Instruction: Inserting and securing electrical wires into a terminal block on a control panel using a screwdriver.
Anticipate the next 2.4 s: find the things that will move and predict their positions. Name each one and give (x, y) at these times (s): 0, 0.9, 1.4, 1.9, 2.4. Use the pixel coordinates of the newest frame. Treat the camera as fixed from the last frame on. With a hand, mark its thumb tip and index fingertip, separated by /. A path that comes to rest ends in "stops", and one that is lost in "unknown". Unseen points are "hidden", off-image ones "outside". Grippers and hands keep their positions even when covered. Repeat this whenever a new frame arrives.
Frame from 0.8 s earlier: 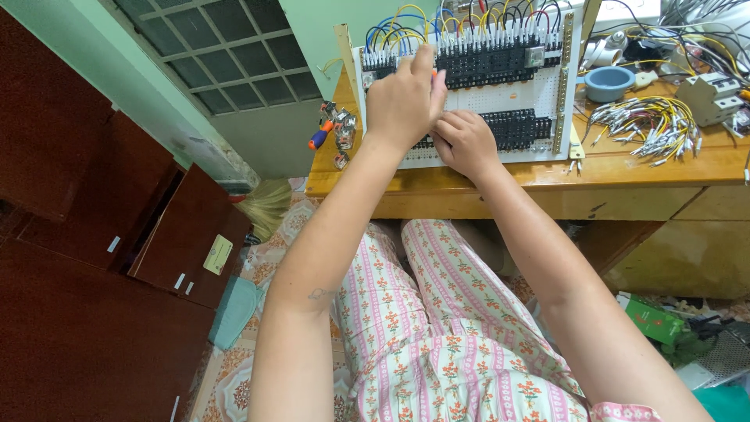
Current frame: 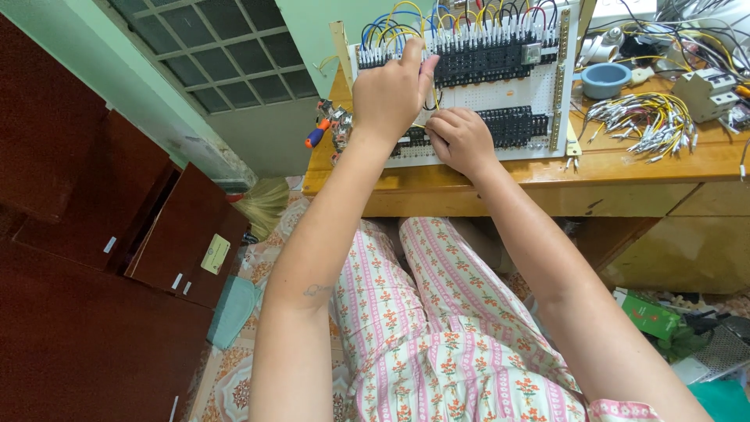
blue and orange screwdriver: hidden (364, 252) (367, 265) (412, 315) (401, 315)
short yellow wire: (423, 128) (416, 146) (464, 237) (443, 297) (450, 307)
left hand: (430, 55)/(412, 40) (341, 250)/(354, 246) (350, 265)/(347, 261) (441, 312)/(440, 314) (431, 311)/(430, 308)
right hand: (430, 126)/(429, 124) (419, 149)/(421, 148) (478, 229)/(464, 231) (450, 299)/(445, 293) (477, 330)/(468, 328)

